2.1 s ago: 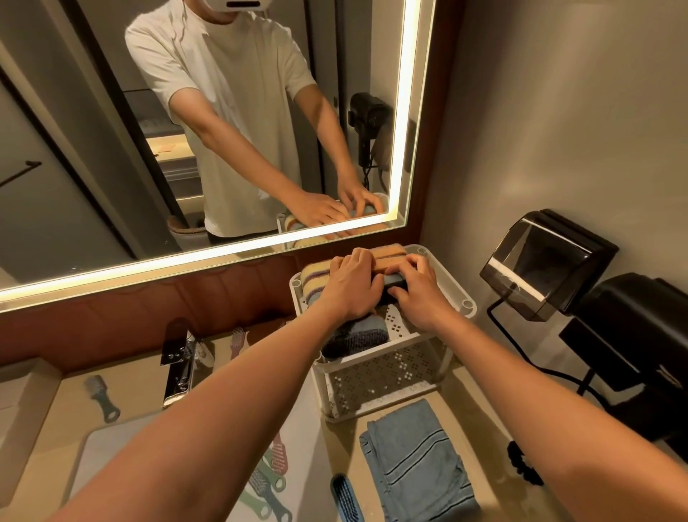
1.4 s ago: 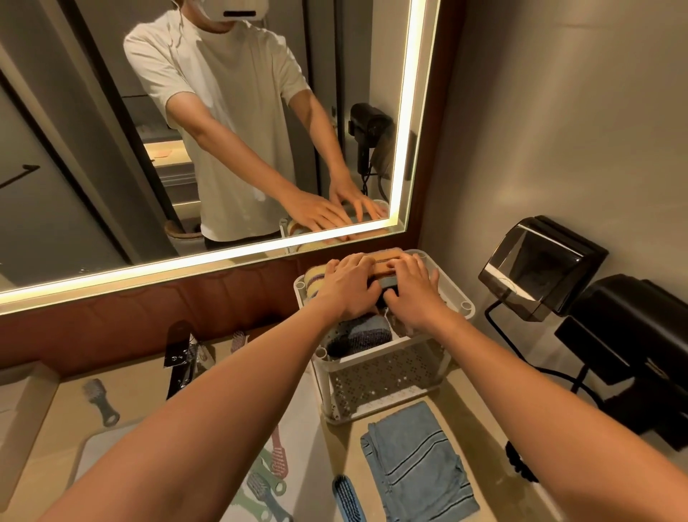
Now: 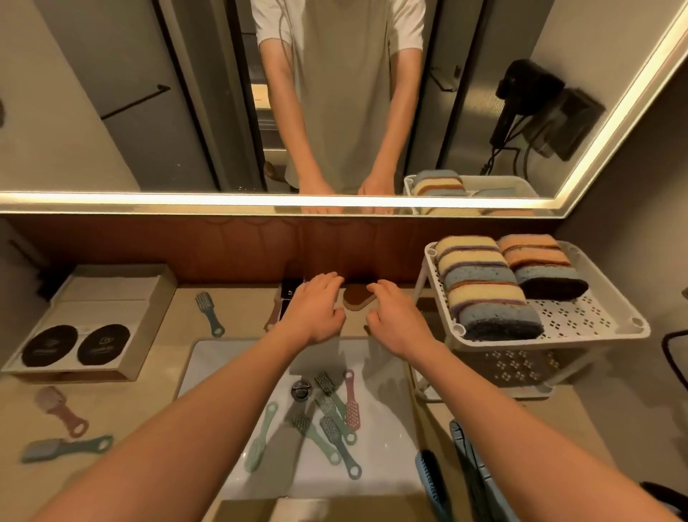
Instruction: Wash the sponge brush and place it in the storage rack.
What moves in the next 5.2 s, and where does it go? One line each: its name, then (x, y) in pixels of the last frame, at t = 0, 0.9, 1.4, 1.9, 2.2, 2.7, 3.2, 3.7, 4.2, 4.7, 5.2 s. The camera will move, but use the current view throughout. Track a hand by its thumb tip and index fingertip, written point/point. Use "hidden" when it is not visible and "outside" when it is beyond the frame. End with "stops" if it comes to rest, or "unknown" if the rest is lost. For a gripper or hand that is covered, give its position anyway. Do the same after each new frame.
orange sponge with purple scouring side: (358, 293) (358, 293) (354, 303) (353, 317) (346, 328) (351, 333) (382, 281) (508, 257) (582, 281) (565, 295) (556, 299)
left hand: (342, 305)/(340, 273) (341, 337)/(340, 315) (329, 344)/(334, 315) (319, 358)/(325, 324) (320, 364)/(322, 326) (348, 349)/(348, 327) (372, 288)/(369, 262) (500, 254)/(488, 232) (572, 291)/(570, 256) (557, 304)/(556, 290) (560, 301)/(551, 269)
right hand: (372, 309)/(370, 283) (351, 331)/(350, 301) (349, 335)/(343, 311) (352, 347)/(346, 319) (339, 347)/(339, 330) (353, 337)/(346, 325) (391, 287)/(397, 255) (515, 265)/(522, 231) (599, 286)/(606, 254) (580, 303)/(582, 274) (575, 305)/(585, 266)

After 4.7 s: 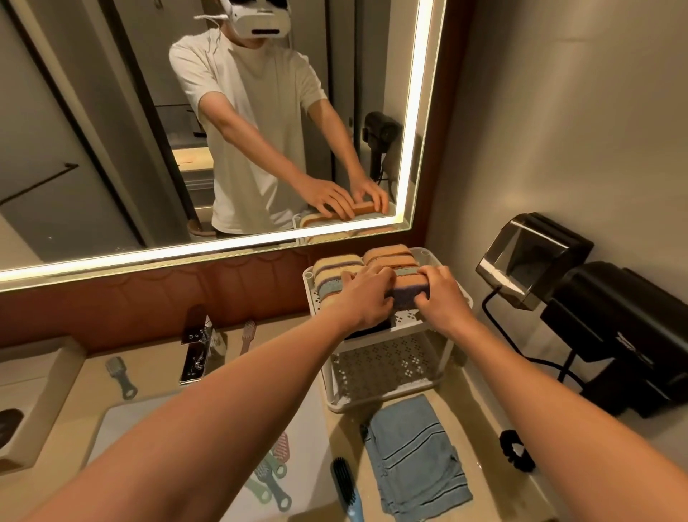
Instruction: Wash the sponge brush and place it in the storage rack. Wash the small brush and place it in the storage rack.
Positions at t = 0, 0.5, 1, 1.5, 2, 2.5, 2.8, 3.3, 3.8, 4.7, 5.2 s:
small light green brush: (185, 505) (185, 505) (185, 505) (185, 505) (185, 505) (185, 505) (187, 493) (190, 473) (196, 477) (224, 433) (294, 398)
small light green brush: (257, 489) (257, 489) (257, 489) (257, 489) (257, 489) (257, 489) (257, 489) (242, 471) (242, 479) (273, 426) (351, 419)
left hand: (393, 296)/(393, 286) (392, 293)/(389, 270) (308, 291)/(308, 265) (209, 324)/(210, 304) (192, 397)/(198, 371) (171, 487)/(181, 456) (185, 490)/(192, 468) (189, 495)/(182, 473) (181, 502)/(179, 482) (225, 433)/(227, 419) (288, 404)/(289, 388)
right hand: (417, 292)/(417, 269) (410, 294)/(415, 262) (323, 288)/(324, 257) (234, 324)/(232, 297) (228, 409)/(232, 382) (212, 487)/(214, 455) (210, 479)/(216, 458) (223, 476)/(226, 460) (222, 477)/(225, 467) (250, 441)/(243, 424) (328, 426)/(321, 410)

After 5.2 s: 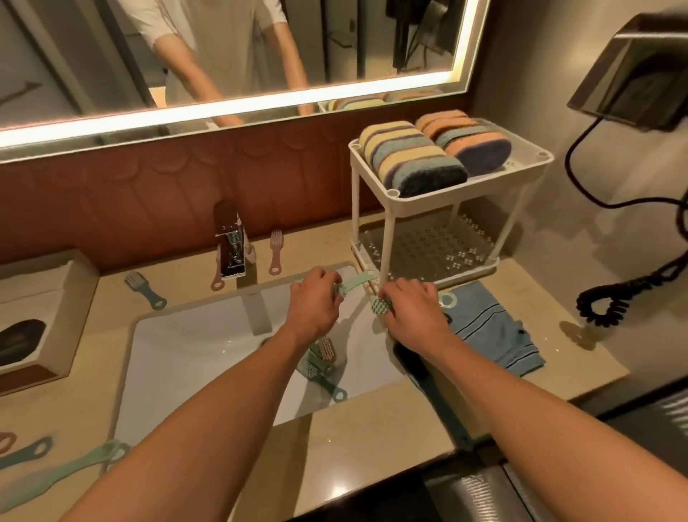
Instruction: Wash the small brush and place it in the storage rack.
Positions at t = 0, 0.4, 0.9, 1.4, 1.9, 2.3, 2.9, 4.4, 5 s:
small light green brush: (348, 284) (363, 275) (372, 263) (380, 251) (387, 241) stops
small light green brush: (411, 302) (435, 283) (412, 268) (404, 259) (395, 251) stops
small dark teal brush: (328, 385) (328, 385) (328, 385) (328, 385) (328, 385) (328, 385) (328, 385) (328, 385) (303, 376)
left hand: (344, 290)/(341, 276) (365, 272)/(363, 264) (392, 256)/(385, 256) (385, 266)/(384, 264) (397, 269)/(389, 255) (394, 277)/(385, 245) (388, 270)/(383, 253) (277, 365)/(280, 345) (282, 364)/(291, 348)
right hand: (390, 308)/(380, 293) (426, 288)/(408, 272) (407, 271)/(397, 257) (387, 278)/(399, 254) (381, 282)/(387, 254) (378, 283)/(380, 262) (382, 278)/(380, 260) (309, 364)/(307, 344) (297, 379)/(302, 359)

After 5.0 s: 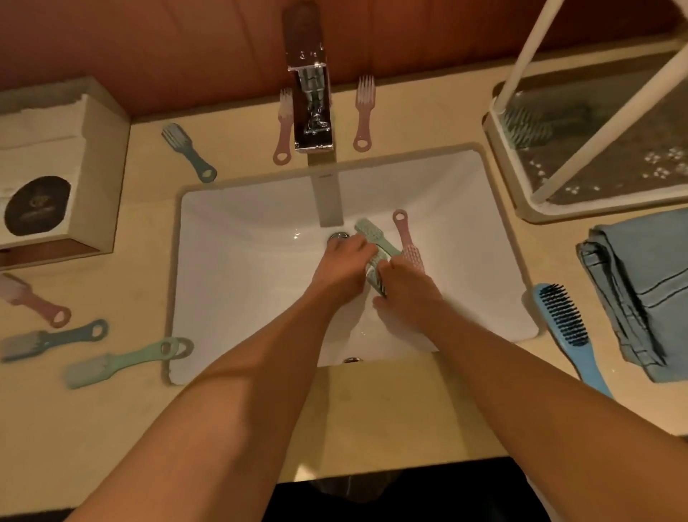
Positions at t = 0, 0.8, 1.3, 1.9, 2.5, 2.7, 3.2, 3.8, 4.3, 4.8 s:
small light green brush: (375, 259) (352, 251) (425, 221) (515, 167) (543, 140) (542, 139) (567, 137) (560, 145) stops
small dark teal brush: (382, 286) (414, 266) (517, 253) (637, 222) (588, 173) (577, 173) (568, 166) (570, 166) (576, 161) (576, 161)
left hand: (357, 269)/(370, 251) (329, 249)/(335, 232) (421, 219)/(408, 215) (530, 169)/(514, 167) (556, 158)/(549, 151) (567, 154)/(559, 146) (563, 163)/(556, 168) (547, 158)/(549, 141) (502, 223)/(494, 183) (429, 253)/(423, 213)
right hand: (376, 291)/(383, 268) (391, 286)/(376, 270) (488, 269)/(467, 241) (627, 235)/(612, 191) (561, 191)/(557, 179) (556, 189)/(559, 154) (545, 186)/(553, 156) (577, 181)/(573, 177) (573, 239)/(559, 217) (481, 261)/(464, 225)

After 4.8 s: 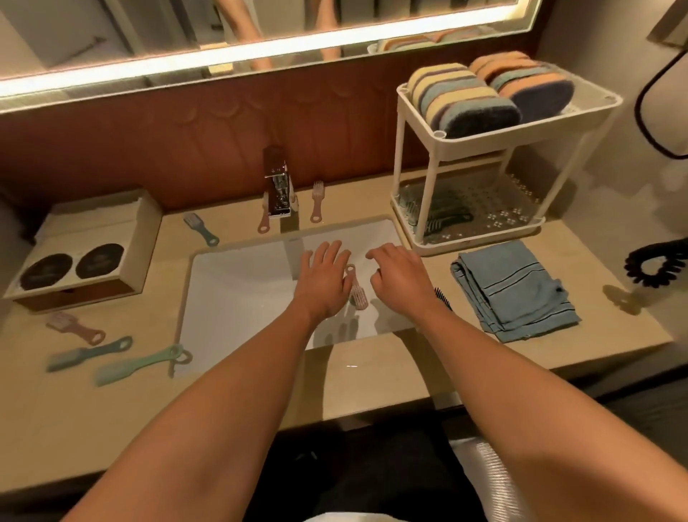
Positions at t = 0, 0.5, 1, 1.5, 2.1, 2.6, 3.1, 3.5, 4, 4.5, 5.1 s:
small light green brush: (347, 295) (347, 295) (347, 295) (344, 304) (319, 281) (340, 249) (384, 237) (398, 227) (410, 219) (429, 220) (431, 217)
small pink brush: (356, 288) (356, 288) (356, 288) (355, 285) (350, 270) (379, 264) (438, 252) (455, 232) (454, 232) (451, 226) (446, 233)
left hand: (350, 270)/(347, 249) (323, 290)/(321, 270) (323, 287)/(328, 278) (321, 288)/(328, 282) (299, 273)/(303, 261) (328, 254)/(322, 247) (375, 236)/(365, 234) (394, 225)/(384, 222) (408, 212)/(398, 212) (421, 217)/(415, 216) (431, 223)/(433, 214)
right hand: (379, 270)/(368, 252) (352, 285)/(346, 269) (358, 307)/(356, 303) (355, 310)/(354, 295) (334, 295)/(338, 274) (353, 285)/(364, 264) (405, 266)/(416, 250) (430, 242)/(441, 230) (430, 235)/(438, 234) (446, 227)/(450, 237) (447, 229)/(438, 224)

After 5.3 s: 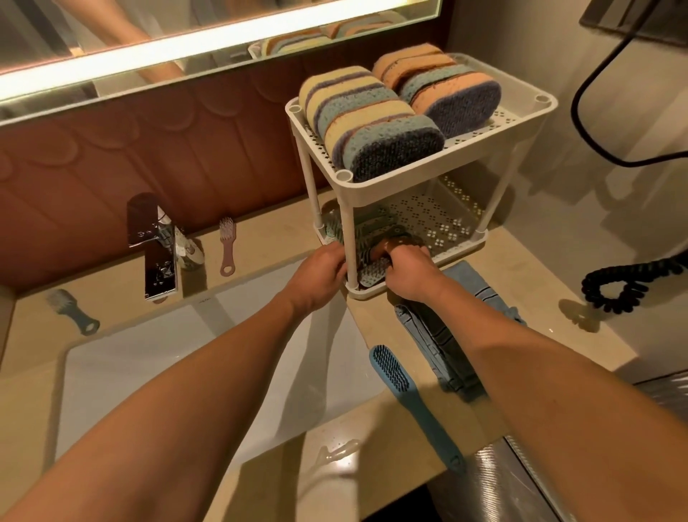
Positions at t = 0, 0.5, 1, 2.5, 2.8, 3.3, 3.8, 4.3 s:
small blue-gray brush: outside outside outside outside outside (17, 458) (193, 345) (310, 284)
small mint green brush: outside outside outside outside outside (66, 458) (261, 344) (391, 296)
left hand: (353, 259)/(358, 259) (344, 280)/(352, 258) (302, 334)/(300, 296) outside outside outside (171, 368)/(167, 365) (294, 294)/(294, 292)
right hand: (391, 266)/(381, 260) (385, 278)/(375, 267) (326, 330)/(321, 307) outside outside (76, 492)/(30, 498) (259, 360)/(228, 350) (381, 318)/(359, 298)

